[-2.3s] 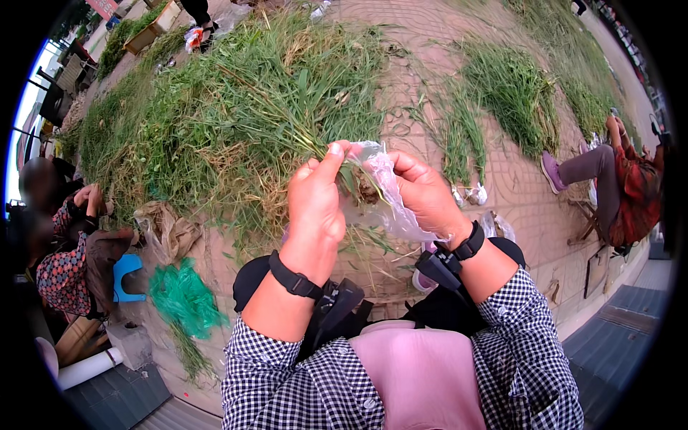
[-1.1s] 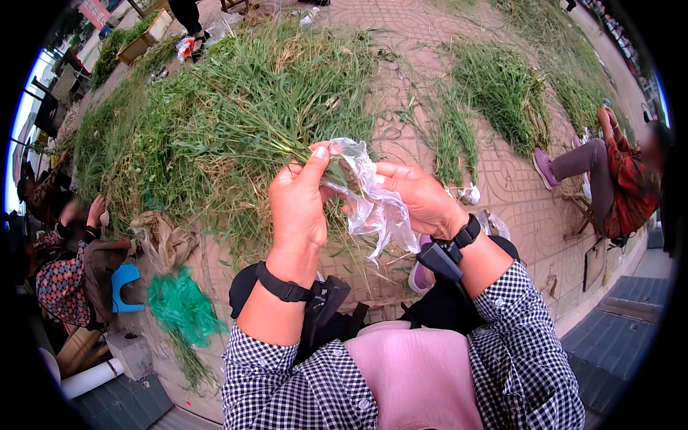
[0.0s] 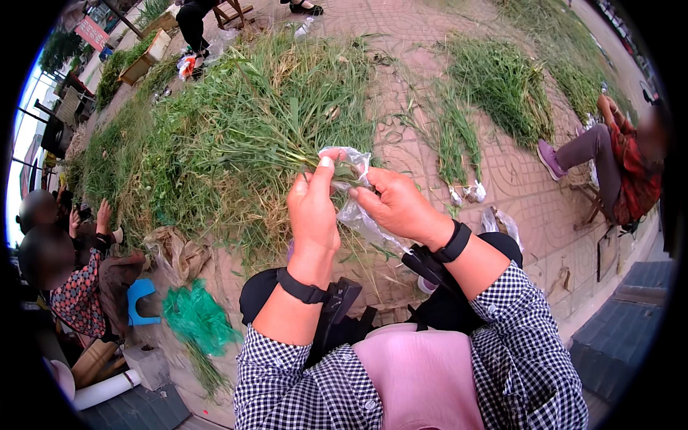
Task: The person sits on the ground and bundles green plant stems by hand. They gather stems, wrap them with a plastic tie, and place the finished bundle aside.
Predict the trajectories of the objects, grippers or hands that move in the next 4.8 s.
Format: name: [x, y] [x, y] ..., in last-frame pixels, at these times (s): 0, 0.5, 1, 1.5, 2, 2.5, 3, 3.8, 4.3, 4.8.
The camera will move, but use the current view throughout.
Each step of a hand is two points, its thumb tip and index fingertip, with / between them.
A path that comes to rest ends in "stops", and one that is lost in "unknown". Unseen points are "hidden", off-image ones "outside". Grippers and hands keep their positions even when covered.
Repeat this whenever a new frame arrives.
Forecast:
bundle of green plant stems: [292, 157] [302, 146] [266, 155] [280, 150] [330, 147] [337, 142] [302, 136] [298, 143] [299, 146] [308, 150]
clear plastic wrap: [357, 196] [381, 206] [360, 190] [352, 181] [368, 177] [359, 179] [328, 178] [341, 179] [347, 176] [348, 173]
left hand: [327, 163]/[334, 154] [341, 184]/[340, 144] [305, 164]/[310, 155] [323, 167]/[327, 156] [356, 190]/[362, 176] [354, 187]/[358, 174] [324, 169]/[329, 158] [351, 180]/[355, 164] [355, 178]/[359, 162] [359, 178]/[360, 164]
right hand: [356, 195]/[351, 178] [364, 188]/[348, 186] [376, 174]/[353, 174] [369, 191]/[362, 179] [370, 181]/[367, 176] [371, 188]/[358, 178] [363, 171]/[343, 184] [370, 155]/[333, 175] [376, 157]/[341, 175] [347, 193]/[344, 167]

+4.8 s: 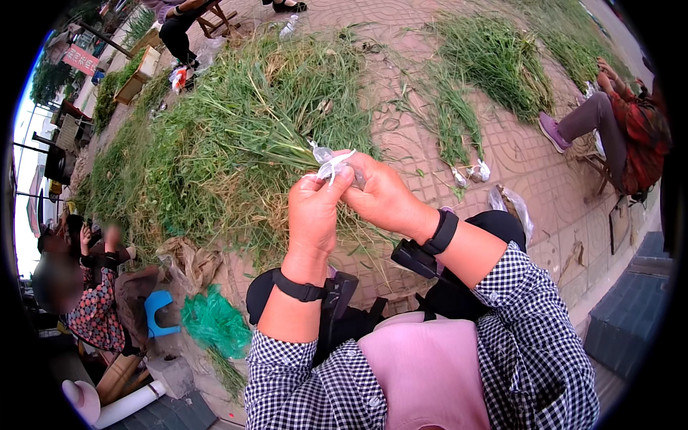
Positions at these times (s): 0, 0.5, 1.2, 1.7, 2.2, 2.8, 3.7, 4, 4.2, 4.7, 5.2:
bundle of green plant stems: [295, 148] [282, 152] [266, 147] [262, 151] [260, 152] [253, 155] [256, 157] [262, 158] [254, 155] [340, 147] [361, 124]
clear plastic wrap: [337, 167] [326, 165] [320, 168] [322, 168] [320, 173] [318, 174] [316, 202] [304, 206] [314, 184] [365, 183] [367, 189]
left hand: [347, 170]/[348, 156] [336, 169]/[341, 155] [308, 160]/[328, 150] [309, 163]/[328, 158] [315, 170]/[325, 161] [313, 170]/[321, 163] [309, 209]/[315, 198] [313, 218]/[316, 213] [322, 180]/[334, 180] [367, 204]/[370, 208] [366, 201]/[365, 177]
right hand: [338, 186]/[332, 160] [339, 191]/[320, 175] [342, 209]/[330, 168] [346, 192]/[334, 171] [352, 176]/[344, 179] [342, 182]/[332, 176] [351, 184]/[323, 198] [346, 204]/[322, 216] [359, 177]/[351, 150] [356, 195]/[362, 181] [353, 166]/[358, 163]

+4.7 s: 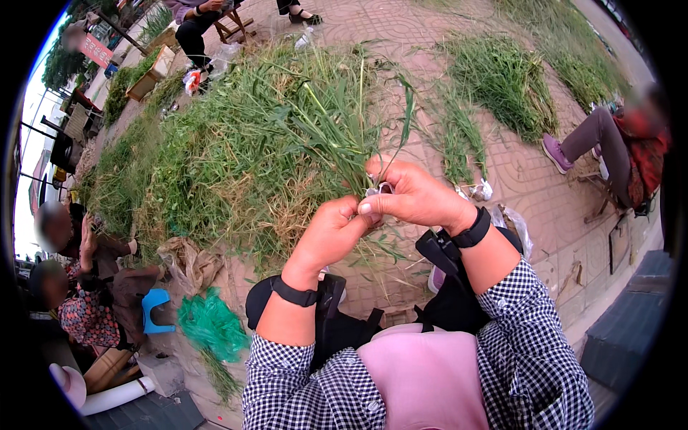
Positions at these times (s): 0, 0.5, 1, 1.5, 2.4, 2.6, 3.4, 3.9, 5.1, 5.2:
bundle of green plant stems: [353, 159] [373, 138] [356, 139] [338, 144] [341, 148] [342, 153] [345, 148] [420, 148] [352, 134] [351, 133]
clear plastic wrap: [374, 195] [376, 200] [360, 178] [355, 175] [358, 182] [364, 181] [361, 179] [369, 190] [346, 194] [344, 193]
left hand: [375, 215]/[377, 219] [374, 212]/[374, 189] [355, 192]/[360, 191] [344, 186]/[346, 190] [351, 193]/[361, 188] [352, 198]/[361, 195] [362, 194]/[366, 187] [372, 208]/[367, 197] [339, 179]/[347, 169] [336, 181]/[344, 164]
right hand: [365, 205]/[371, 192] [365, 178]/[369, 175] [367, 187]/[374, 178] [379, 172]/[384, 159] [379, 162]/[374, 168] [373, 162]/[363, 173] [381, 171]/[381, 167] [377, 172]/[375, 175] [366, 184]/[375, 188] [364, 189]/[375, 191]

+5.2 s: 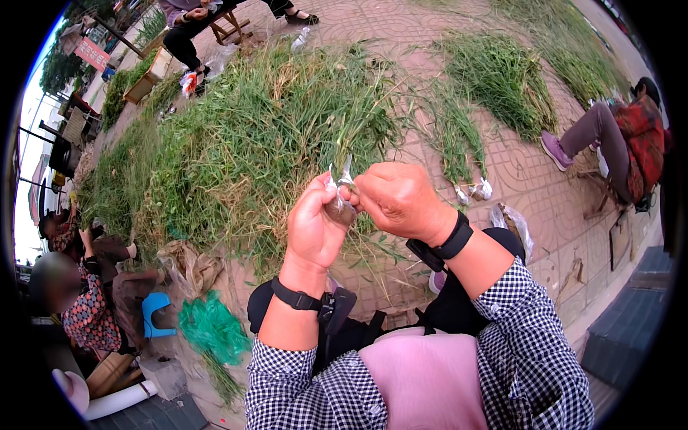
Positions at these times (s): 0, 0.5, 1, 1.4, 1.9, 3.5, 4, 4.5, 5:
bundle of green plant stems: [346, 137] [389, 135] [392, 138] [361, 141] [300, 142] [326, 145] [312, 150] [349, 154] [339, 156]
clear plastic wrap: [341, 198] [345, 199] [354, 197] [356, 201] [332, 185] [357, 197] [343, 199] [365, 213] [360, 208]
left hand: [332, 186]/[340, 168] [353, 203]/[351, 188] [355, 202]/[348, 183] [350, 191]/[360, 181] [317, 178]/[323, 167] [341, 186]/[348, 176] [330, 192]/[335, 182] [357, 207]/[363, 192] [352, 204]/[358, 190]
right hand: [360, 194]/[372, 195] [360, 199]/[361, 191] [366, 177]/[364, 176] [358, 171]/[362, 184] [345, 197]/[338, 183] [373, 161]/[340, 191] [409, 133]/[371, 150] [417, 125]/[378, 143] [433, 110]/[392, 122]

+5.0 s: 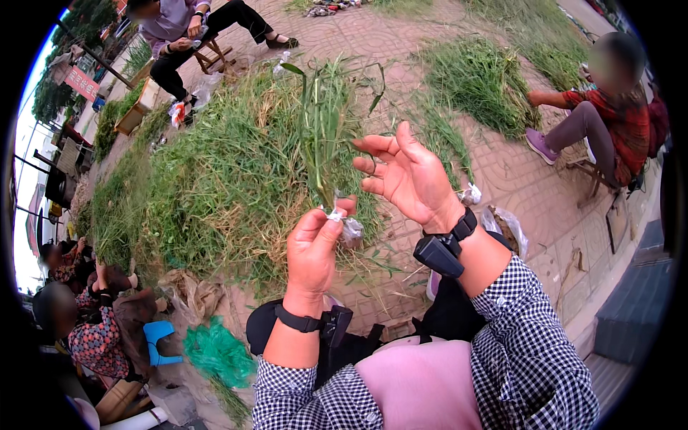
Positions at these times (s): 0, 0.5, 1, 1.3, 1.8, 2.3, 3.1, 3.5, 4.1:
bundle of green plant stems: [323, 177] [336, 177] [369, 178] [318, 177] [338, 175] [337, 168] [331, 166] [300, 173] [301, 172]
clear plastic wrap: [346, 226] [357, 227] [372, 237] [348, 222] [358, 225] [359, 217] [360, 219] [336, 214] [336, 209]
left hand: [339, 222]/[344, 208] [348, 224]/[352, 205] [359, 230]/[362, 216] [334, 216]/[340, 200] [349, 220]/[355, 207] [349, 210]/[354, 200] [342, 213]/[347, 204] [320, 207]/[329, 198] [320, 202]/[327, 193]
right hand: [408, 125]/[370, 141] [398, 135]/[364, 153] [383, 146]/[363, 153] [387, 148]/[366, 156] [375, 161]/[362, 166] [370, 171]/[364, 175] [366, 173]/[362, 176] [377, 157]/[366, 168] [342, 209]/[329, 214]

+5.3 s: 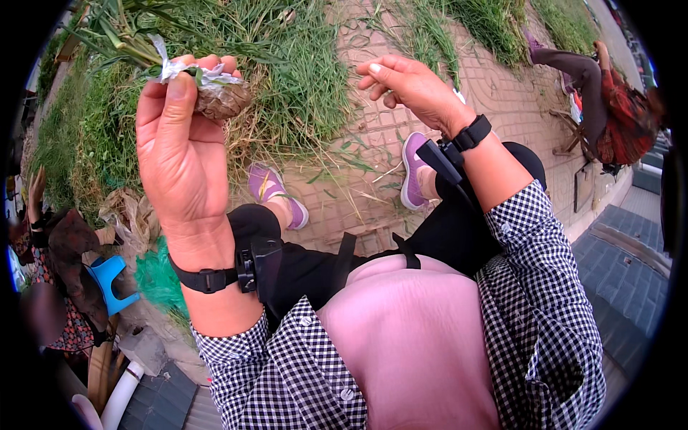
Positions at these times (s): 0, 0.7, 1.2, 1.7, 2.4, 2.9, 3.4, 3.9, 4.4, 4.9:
bundle of green plant stems: [134, 48] [145, 48] [191, 47] [173, 48] outside outside outside outside outside outside
clear plastic wrap: [210, 88] [198, 91] [210, 95] [223, 96] [342, 69] [329, 47] [211, 37] [236, 49] [283, 64] [321, 71]
long grass blade: hidden [388, 177] [393, 176] [388, 99] [372, 35] [366, 48] [372, 116] [387, 81] [409, 32] outside
left hand: [176, 83]/[185, 62] [160, 90]/[175, 64] [183, 84]/[188, 66] [187, 88]/[202, 66] [325, 45]/[328, 37] [302, 15]/[315, 11] [169, 28]/[190, 13] [197, 33]/[218, 19] [247, 39]/[264, 28] [304, 48]/[305, 37]
right hand: [370, 71]/[358, 76] [403, 166]/[403, 163] [396, 158]/[397, 152] [384, 102]/[386, 104] outside/[364, 5] [363, 42]/[344, 54] [376, 117]/[373, 128] [369, 94]/[354, 66] [315, 90]/[310, 86] outside

